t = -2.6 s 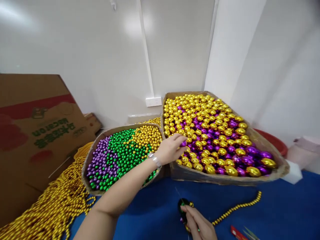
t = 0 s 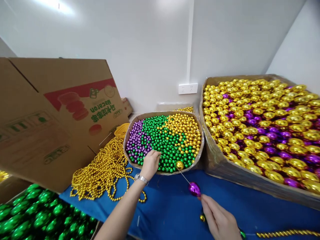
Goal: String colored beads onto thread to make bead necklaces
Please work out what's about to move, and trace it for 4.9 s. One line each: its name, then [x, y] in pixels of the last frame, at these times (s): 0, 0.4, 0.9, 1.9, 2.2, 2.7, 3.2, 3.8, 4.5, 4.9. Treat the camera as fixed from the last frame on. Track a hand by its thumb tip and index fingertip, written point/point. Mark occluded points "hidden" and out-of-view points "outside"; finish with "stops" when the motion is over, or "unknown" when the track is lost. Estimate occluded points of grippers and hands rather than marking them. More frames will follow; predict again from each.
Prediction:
long beading needle: [186, 179] [185, 179] [185, 179] [186, 175] [185, 176] [184, 179] [184, 180] [184, 186] [185, 187] [192, 192]
small gold bead: [202, 217] [203, 217] [203, 217] [204, 221] [204, 221] [203, 221] [199, 212] [200, 214] [200, 217] [200, 218]
purple oval bead: [194, 189] [194, 190] [195, 190] [199, 192] [197, 192] [195, 192] [194, 192] [195, 198] [194, 198] [197, 200]
gold oval bead: [179, 165] [179, 165] [179, 165] [176, 164] [175, 164] [175, 169] [178, 174] [176, 177] [177, 179] [187, 182]
small green bead: hidden [176, 166] [177, 167] [192, 182] [190, 183] [188, 184] [187, 184] [188, 190] [188, 191] [193, 192]
left hand: [160, 155]/[163, 155] [175, 163]/[175, 163] [176, 166]/[174, 163] [175, 162]/[178, 157] [175, 163]/[177, 158] [178, 171]/[179, 162] [183, 180]/[177, 166] [181, 184]/[175, 169] [181, 188]/[177, 172] [173, 180]/[173, 165]
right hand: [205, 203]/[199, 196] [206, 205]/[199, 196] [207, 205]/[200, 197] [210, 207]/[204, 199] [209, 208]/[202, 199] [207, 208]/[200, 200] [206, 204]/[200, 197] [204, 206]/[200, 201] [201, 207]/[198, 203] [201, 209]/[199, 207]

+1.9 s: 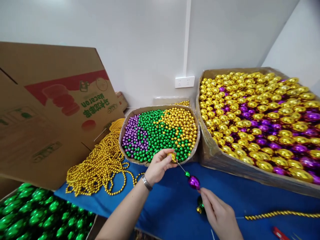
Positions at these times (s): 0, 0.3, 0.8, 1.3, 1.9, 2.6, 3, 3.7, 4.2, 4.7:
long beading needle: [182, 168] [181, 169] [180, 172] [180, 173] [180, 179] [181, 179] [187, 183] [185, 182] [178, 179] [179, 181]
small gold bead: [199, 209] [199, 209] [199, 210] [195, 201] [196, 203] stops
purple oval bead: [194, 183] [193, 183] [191, 183] [190, 183] [191, 188] [191, 189] [194, 190] [192, 188] [187, 189] [189, 190]
gold oval bead: [173, 157] [171, 158] [171, 163] [174, 167] [173, 170] [173, 172] [183, 174] [179, 173] [173, 173] [173, 176]
small green bead: [187, 174] [186, 175] [184, 176] [183, 176] [184, 181] [185, 183] [189, 183] [186, 182] [181, 182] [181, 183]
small purple bead: hidden hidden hidden hidden hidden hidden hidden [145, 143] [162, 162] [166, 168]
left hand: [171, 156]/[174, 151] [171, 157]/[173, 152] [175, 164]/[175, 156] [179, 173]/[173, 160] [177, 177]/[171, 162] [177, 181]/[173, 165] [170, 174]/[169, 158] [143, 147]/[147, 147] [160, 160]/[162, 158] [165, 170]/[166, 165]
right hand: [205, 196]/[199, 189] [203, 197]/[197, 189] [202, 197]/[195, 190] [201, 194]/[195, 187] [199, 196]/[196, 191] [196, 196]/[194, 194] [196, 198]/[195, 197] [197, 199]/[194, 195] [196, 200]/[192, 197] [198, 201]/[194, 196]

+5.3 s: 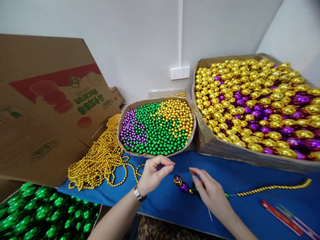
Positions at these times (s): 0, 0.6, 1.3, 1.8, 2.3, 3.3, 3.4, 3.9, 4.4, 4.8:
long beading needle: [185, 169] [171, 151] outside [236, 164] [181, 177] [172, 193] [172, 193] [176, 191] [178, 170] [186, 165]
large green oval bead: [197, 190] [198, 176] [200, 163] stops
small gold bead: [190, 191] [189, 178] [189, 165] stops
purple oval bead: [184, 187] [183, 176] [182, 165] stops
small purple bead: [177, 179] [180, 183] [184, 189] stops
large green oval bead: hidden hidden hidden hidden [72, 191] [155, 171] [155, 171] [161, 175] [189, 185] [197, 181]
left hand: [173, 166]/[173, 166] [193, 178]/[194, 165] [103, 186]/[99, 179] [95, 209]/[89, 209] [75, 191]/[69, 186] [153, 170]/[154, 166] [153, 170]/[153, 165] [164, 179]/[157, 166] [171, 158]/[170, 147] [178, 137]/[181, 138]
right hand: [193, 178]/[187, 170] [184, 164]/[178, 166] [296, 192]/[285, 181] [231, 187]/[222, 178] [193, 200]/[186, 194] [188, 214]/[179, 207] [188, 214]/[179, 207] [189, 211]/[181, 204] [198, 202]/[192, 197] [206, 199]/[199, 194]

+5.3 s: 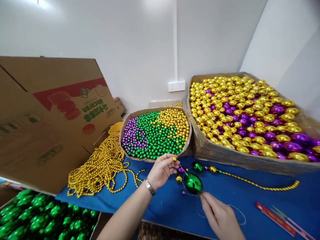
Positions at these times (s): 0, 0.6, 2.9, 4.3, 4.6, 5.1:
long beading needle: [183, 170] [199, 186] [212, 168] [190, 164] [189, 167] [192, 173]
large green oval bead: [193, 183] [199, 186] hidden [201, 196] stops
small gold bead: [174, 159] [193, 180] hidden [199, 188] stops
purple oval bead: hidden hidden [191, 124] [176, 151] [176, 153] [179, 159]
left hand: [174, 158]/[176, 157] [193, 176]/[194, 176] [196, 130]/[196, 120] [176, 151]/[178, 146] [179, 155]/[180, 148] [183, 161]/[181, 155]
right hand: [204, 200]/[198, 197] [206, 194]/[202, 192] [216, 185]/[208, 177] [208, 184]/[200, 175] [207, 184]/[198, 175] [205, 185]/[197, 178]

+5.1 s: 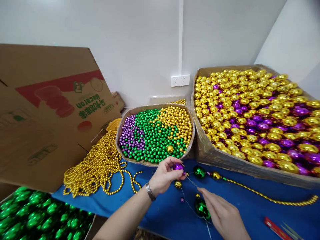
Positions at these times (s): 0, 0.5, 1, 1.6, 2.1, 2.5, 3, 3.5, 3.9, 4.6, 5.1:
long beading needle: [193, 182] [192, 183] [184, 173] [186, 173] [202, 166] [212, 169] [187, 175] [178, 173] [179, 174] [182, 168] [180, 173]
purple oval bead: [178, 168] [179, 170] [196, 186] [198, 186] [215, 180] [227, 184] [199, 189] [190, 186] [192, 186] [196, 185] [193, 187]
gold oval bead: [170, 149] [170, 149] [170, 149] [170, 149] [170, 149] [170, 149] [170, 149] [170, 149] [170, 149] [171, 149] [169, 157]
small green bead: hidden hidden hidden [174, 167] [221, 230] outside hidden hidden hidden hidden hidden
small green bead: hidden hidden hidden hidden hidden hidden hidden [166, 158] [169, 165] [189, 175] [185, 178]
left hand: [183, 171]/[181, 162] [185, 179]/[182, 165] [155, 151]/[158, 148] [177, 174]/[177, 163] outside/[233, 236] outside [162, 153]/[163, 152] [164, 154]/[167, 154] [168, 162]/[172, 160] [174, 151]/[175, 145] [164, 152]/[172, 156]
right hand: [207, 199]/[198, 189] [206, 199]/[196, 190] [208, 200]/[199, 191] [209, 201]/[200, 192] [228, 195]/[217, 188] [240, 200]/[226, 190] [211, 203]/[201, 194] [203, 200]/[193, 192] [205, 199]/[195, 192] [208, 199]/[198, 190] [205, 201]/[196, 192]

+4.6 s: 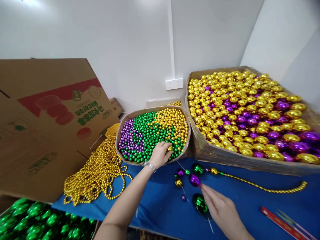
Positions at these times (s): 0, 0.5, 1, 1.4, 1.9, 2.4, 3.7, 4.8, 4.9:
long beading needle: [181, 166] [179, 170] [187, 176] [187, 179] [190, 182] [198, 173] [187, 179] [191, 179] [191, 179]
purple oval bead: [194, 181] [192, 183] [192, 182] [192, 185] [194, 187] [203, 182] [194, 186] [198, 187] [198, 187]
gold oval bead: [170, 149] [167, 156] [176, 166] [175, 167] [183, 173] [193, 166] [179, 171] [182, 170] [183, 170]
small green bead: [187, 172] [184, 175] [185, 173] [185, 176] [189, 180] [198, 174] [187, 179] [191, 179] [190, 179]
small purple bead: hidden hidden hidden hidden hidden hidden [162, 153] [175, 161] [175, 161]
left hand: [172, 151]/[173, 145] [162, 151]/[170, 154] [172, 162]/[176, 159] [171, 164]/[177, 161] [179, 171]/[183, 162] [179, 149]/[183, 148] [160, 152]/[163, 150] [173, 158]/[172, 157] [174, 158]/[173, 157]
right hand: [206, 192]/[197, 186] [204, 194]/[195, 188] [202, 192]/[196, 187] [202, 195]/[196, 190] [199, 193]/[196, 195] [207, 189]/[203, 192] [201, 194]/[198, 192] [206, 196]/[202, 194] [207, 197]/[203, 194]

